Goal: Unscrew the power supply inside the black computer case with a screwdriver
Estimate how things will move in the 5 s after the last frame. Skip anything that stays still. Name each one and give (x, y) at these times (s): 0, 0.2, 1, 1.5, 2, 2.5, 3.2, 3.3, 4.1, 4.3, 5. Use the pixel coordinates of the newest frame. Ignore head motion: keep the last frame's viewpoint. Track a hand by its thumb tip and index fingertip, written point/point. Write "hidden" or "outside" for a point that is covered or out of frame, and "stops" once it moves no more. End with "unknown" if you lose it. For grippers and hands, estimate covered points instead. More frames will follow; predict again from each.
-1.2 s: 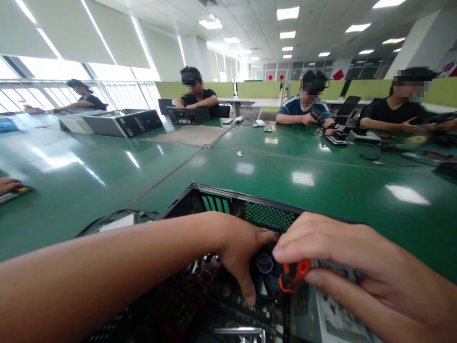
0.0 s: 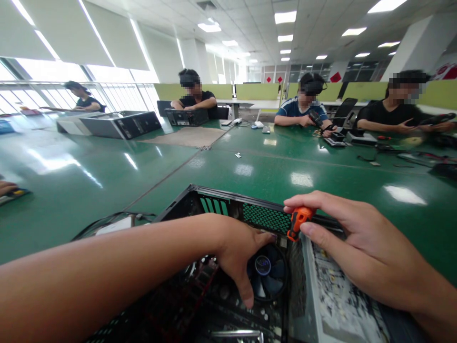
orange and black screwdriver: (298, 223) (297, 226) (298, 227) (300, 228) (299, 226) (302, 227) (299, 259) (299, 260) (307, 283) (300, 274) (302, 218)
right hand: (307, 226)/(287, 211) (306, 228)/(285, 210) (296, 233)/(291, 222) (297, 233)/(291, 220) (299, 229)/(290, 203) (299, 230)/(290, 203) (314, 260)/(292, 248) (312, 258)/(291, 247) (307, 309)/(288, 274) (308, 283)/(277, 259) (309, 219)/(290, 202)

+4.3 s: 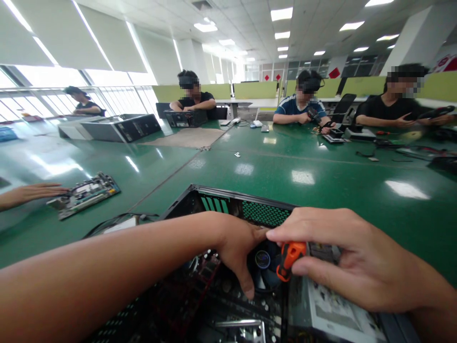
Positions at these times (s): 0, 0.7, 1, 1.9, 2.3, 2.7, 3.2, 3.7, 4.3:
orange and black screwdriver: (289, 259) (293, 210) (291, 213) (294, 210) (292, 213) (287, 219) (286, 217) (289, 238) (286, 254)
right hand: (297, 267)/(269, 246) (300, 211)/(282, 197) (294, 215)/(279, 202) (298, 210)/(284, 194) (293, 212)/(279, 198) (289, 227)/(280, 215) (290, 225)/(276, 213) (303, 246)/(277, 225) (290, 261)/(271, 249)

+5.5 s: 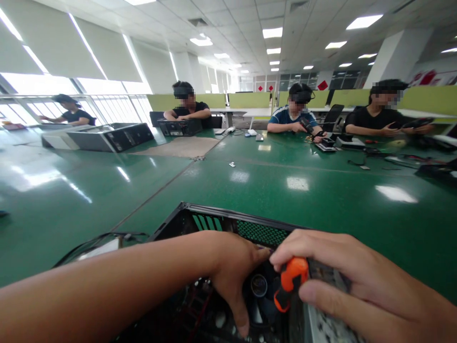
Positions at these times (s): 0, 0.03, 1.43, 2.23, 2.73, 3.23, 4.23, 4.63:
orange and black screwdriver: (290, 281) (291, 268) (288, 243) (286, 245) (288, 288) (280, 322) (280, 331) (276, 335)
left hand: (239, 341)/(276, 257) (239, 336)/(275, 254) (233, 329)/(275, 254) (232, 325)/(273, 250) outside/(272, 258) outside/(271, 267) (227, 337)/(270, 264) (227, 339)/(269, 263)
right hand: (299, 287)/(269, 266) (301, 273)/(273, 250) (297, 245)/(275, 225) (286, 248)/(278, 241) (297, 288)/(274, 269) (296, 325)/(269, 315) outside/(273, 333) (294, 341)/(266, 327)

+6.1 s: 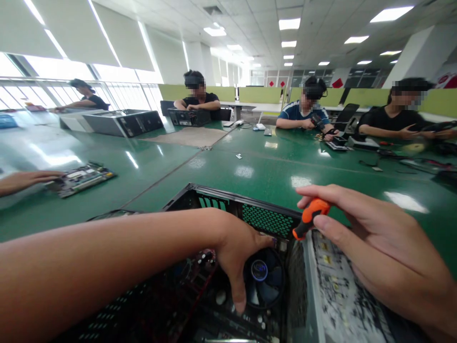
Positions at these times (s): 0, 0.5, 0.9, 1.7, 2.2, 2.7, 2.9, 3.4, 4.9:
orange and black screwdriver: (308, 218) (302, 227) (301, 228) (295, 277) (290, 279) (293, 293) (294, 296) (302, 235) (299, 239)
left hand: (234, 307)/(276, 239) (236, 307)/(277, 240) (237, 307)/(281, 240) (234, 308)/(279, 257) (236, 310)/(272, 270) unknown
right hand: (323, 220)/(301, 193) (311, 228)/(287, 206) (307, 231)/(286, 212) (312, 275)/(284, 257) (304, 282)/(276, 268) (304, 299)/(273, 289) (307, 294)/(276, 283) (310, 236)/(285, 217) (301, 245)/(285, 226)

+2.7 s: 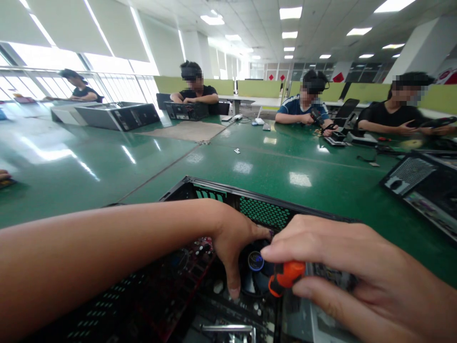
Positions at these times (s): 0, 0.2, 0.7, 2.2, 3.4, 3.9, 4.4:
orange and black screwdriver: (285, 276) (286, 279) (296, 222) (293, 226) (284, 274) (289, 285) (294, 254)
right hand: (295, 282)/(265, 272) (299, 277)/(268, 266) (303, 223)/(280, 205) (295, 232)/(279, 214) (301, 283)/(272, 265) (289, 301)/(277, 285) (310, 253)/(287, 233)

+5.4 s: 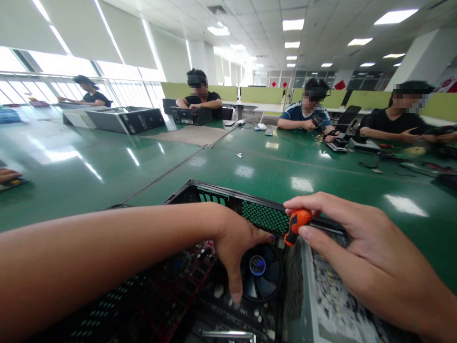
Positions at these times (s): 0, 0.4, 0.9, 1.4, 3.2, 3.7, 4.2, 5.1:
orange and black screwdriver: (296, 226) (297, 227) (299, 222) (292, 224) (286, 273) (291, 285) (295, 256) (296, 230)
right hand: (304, 229)/(284, 207) (306, 228)/(284, 206) (303, 224)/(292, 211) (301, 229)/(282, 205) (301, 279)/(267, 260) (292, 310)/(288, 291) (309, 253)/(285, 235) (308, 234)/(286, 220)

